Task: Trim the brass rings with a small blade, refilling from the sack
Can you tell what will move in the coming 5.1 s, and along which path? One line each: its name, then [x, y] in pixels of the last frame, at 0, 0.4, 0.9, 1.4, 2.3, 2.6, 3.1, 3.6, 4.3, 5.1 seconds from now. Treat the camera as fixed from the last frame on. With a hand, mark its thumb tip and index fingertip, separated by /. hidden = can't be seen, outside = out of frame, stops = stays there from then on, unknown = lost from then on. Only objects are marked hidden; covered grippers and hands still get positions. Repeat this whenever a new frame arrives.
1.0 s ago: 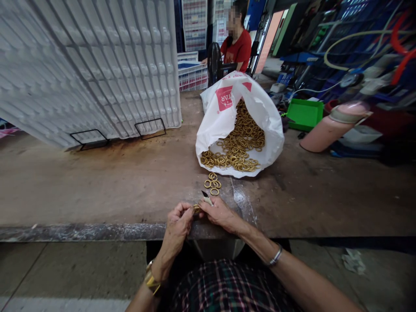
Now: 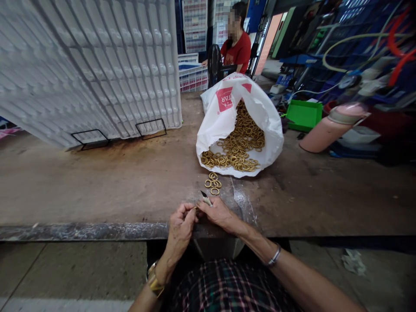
small blade with white handle: [207, 198] [206, 198] [199, 210] [196, 206] [200, 203] [199, 202] [199, 201] [199, 201] [222, 196] [212, 200]
brass ring: [196, 208] [197, 210] [194, 208] [191, 211] [190, 212] [190, 214] [189, 214] [190, 215] [186, 217] hidden
brass ring: [215, 192] [215, 192] [215, 192] [215, 192] [215, 192] [215, 192] [215, 192] [215, 192] [214, 191] [205, 202]
bunch of brass rings: hidden hidden hidden hidden [183, 231] [183, 232] [184, 234] [185, 235] [182, 228] [192, 224]
left hand: [196, 207]/[196, 212] [197, 209]/[197, 215] [194, 206]/[193, 212] [191, 212]/[191, 220] [186, 210]/[185, 216] [189, 210]/[189, 215] [191, 213]/[188, 215] [193, 215]/[190, 216] [186, 213]/[188, 210] [198, 206]/[197, 204]

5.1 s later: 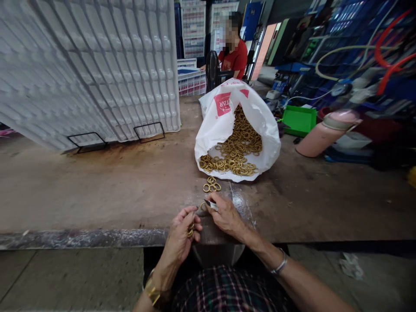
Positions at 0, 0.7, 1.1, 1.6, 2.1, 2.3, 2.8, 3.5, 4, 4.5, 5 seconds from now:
small blade with white handle: [211, 205] [207, 208] [207, 205] [200, 216] [202, 202] [206, 202] [204, 202] [204, 211] [197, 218] [196, 214] [207, 187]
brass ring: [204, 207] [198, 213] [198, 212] [193, 213] [194, 217] [192, 212] [194, 215] [192, 214] [190, 213] [190, 216] [185, 225]
brass ring: [206, 188] [206, 188] [206, 188] [206, 188] [206, 188] [206, 188] [206, 188] [206, 188] [206, 188] [206, 188] [203, 196]
bunch of brass rings: [190, 231] hidden hidden hidden hidden hidden hidden hidden hidden hidden [182, 237]
left hand: [197, 212]/[195, 209] [198, 213]/[199, 218] [197, 214]/[199, 219] [194, 213]/[194, 220] [193, 217]/[195, 223] [192, 215]/[193, 220] [194, 215]/[196, 221] [191, 215]/[191, 222] [190, 215]/[190, 222] [191, 218]/[191, 226] [186, 219]/[186, 223]
right hand: [210, 206]/[207, 204] [199, 207]/[205, 215] [200, 205]/[200, 213] [205, 218]/[200, 219] [206, 208]/[203, 207] [198, 202]/[200, 211] [195, 207]/[197, 218] [198, 210]/[198, 218] [202, 219]/[198, 220] [205, 216]/[199, 214] [209, 191]/[207, 186]

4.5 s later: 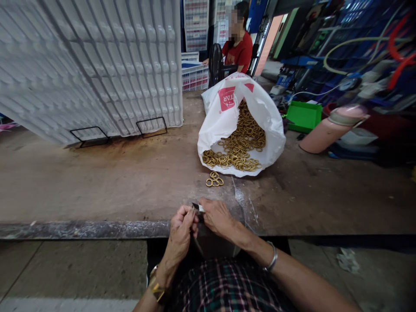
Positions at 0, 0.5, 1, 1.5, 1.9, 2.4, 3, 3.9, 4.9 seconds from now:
small blade with white handle: [199, 208] [210, 182] [206, 186] [209, 193] [208, 194] [206, 196] [204, 197] [200, 210] [206, 196]
brass ring: [194, 209] [190, 217] hidden hidden hidden hidden hidden hidden hidden
brass ring: [209, 182] [206, 190] [203, 198] [200, 208] [197, 206] [198, 208] [196, 208] stops
bunch of brass rings: hidden [187, 229] [184, 225] [189, 217] hidden hidden hidden hidden [191, 229]
left hand: [195, 211]/[195, 219] [190, 211]/[190, 216] [188, 209]/[186, 213] [198, 210]/[200, 204] [199, 207]/[198, 208] [199, 207]/[199, 212] [197, 209]/[196, 214] [194, 207]/[194, 211] [195, 209]/[196, 214]
right hand: [208, 210]/[202, 207] [212, 185]/[210, 181] [210, 189]/[208, 185] [202, 201]/[199, 203] [199, 199]/[201, 207] [198, 199]/[202, 206] [196, 199]/[201, 208] [204, 212]/[198, 212] [195, 201]/[199, 211]

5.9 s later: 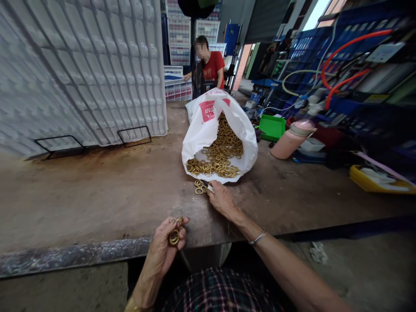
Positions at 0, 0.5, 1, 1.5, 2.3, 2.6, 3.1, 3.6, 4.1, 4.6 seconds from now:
small blade with white handle: [209, 187] [207, 188] [189, 213] [188, 210] [190, 208] [185, 219] [185, 216] [203, 188] [197, 201] [194, 207]
brass ring: [204, 189] [193, 201] [179, 217] [179, 221] [177, 218] [177, 217] [176, 219] hidden hidden hidden
brass ring: [199, 191] [199, 191] [199, 191] [199, 191] [199, 191] [199, 191] [199, 191] [198, 191] [191, 203] [183, 212]
bunch of brass rings: [174, 237] [173, 237] hidden hidden [172, 241] [172, 241] [174, 240] [176, 240] [177, 235] [173, 226]
left hand: [179, 220]/[176, 226] [175, 216]/[176, 222] [178, 216]/[178, 223] [179, 218]/[181, 224] [176, 218]/[178, 225] [175, 217]/[176, 224] [178, 222]/[179, 231] [180, 219]/[180, 220] [180, 214]/[179, 217] [186, 213]/[186, 219]
right hand: [210, 190]/[208, 187] [206, 192]/[204, 188] [183, 214]/[181, 216] [180, 213]/[184, 223] [183, 209]/[183, 219] [189, 221]/[185, 224] [192, 219]/[188, 217] [203, 191]/[205, 187] [198, 203]/[194, 200] [187, 206]/[189, 213]

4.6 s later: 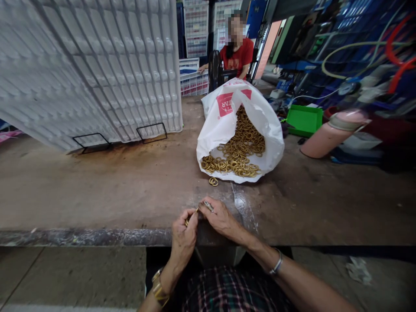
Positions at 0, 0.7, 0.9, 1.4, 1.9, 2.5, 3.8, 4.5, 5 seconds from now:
small blade with white handle: [208, 205] [210, 207] [203, 216] [201, 214] [208, 200] [209, 187] [203, 207] [198, 215] [205, 201]
brass ring: [196, 211] [197, 214] [196, 213] [194, 216] [205, 225] hidden hidden hidden hidden
brass ring: [212, 181] [212, 181] [212, 181] [212, 181] [212, 181] hidden [194, 215] [192, 216] [201, 220]
bunch of brass rings: [187, 223] hidden hidden hidden hidden [187, 238] hidden hidden [185, 234]
left hand: [199, 211]/[200, 217] [196, 214]/[197, 219] [195, 213]/[197, 221] [197, 214]/[197, 223] [202, 223]/[202, 232] [193, 221]/[192, 221] [193, 216]/[195, 221] [192, 215]/[193, 223] [197, 224]/[198, 231]
right hand: [201, 204]/[202, 212] [206, 207]/[202, 213] [207, 219]/[202, 219] [207, 218]/[203, 218] [214, 204]/[211, 201] [215, 190]/[211, 185] [194, 208]/[199, 217] [203, 219]/[197, 218] [213, 206]/[208, 203]

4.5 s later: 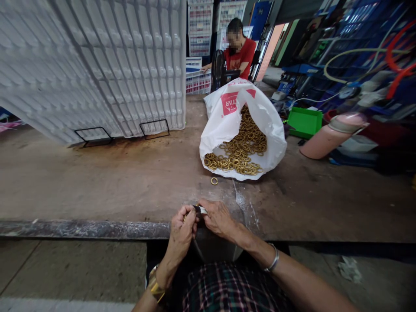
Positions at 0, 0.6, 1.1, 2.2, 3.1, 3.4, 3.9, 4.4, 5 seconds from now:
small blade with white handle: [201, 210] [207, 197] [215, 180] [208, 198] [205, 204] [205, 203] [205, 211] [200, 213] [203, 200]
brass ring: [195, 210] [205, 214] hidden hidden hidden hidden hidden hidden hidden
brass ring: [214, 181] [214, 181] [212, 177] [198, 209] [196, 210] [196, 210] [197, 209] [195, 211] [202, 216]
bunch of brass rings: hidden [190, 225] [189, 229] [185, 220] [185, 218] [185, 217] [184, 215] [185, 216] [187, 227]
left hand: [196, 208]/[197, 216] [202, 217]/[202, 224] [195, 213]/[194, 209] [195, 212]/[197, 212] [198, 210]/[196, 216] [195, 211]/[196, 216] [194, 209]/[193, 214] [195, 210]/[193, 215] [199, 218]/[198, 225]
right hand: [205, 214]/[199, 213] [215, 202]/[210, 199] [215, 183]/[216, 178] [201, 206]/[200, 209] [197, 206]/[200, 212] [197, 205]/[201, 213] [202, 211]/[200, 216] [205, 217]/[199, 216] [209, 207]/[205, 207]

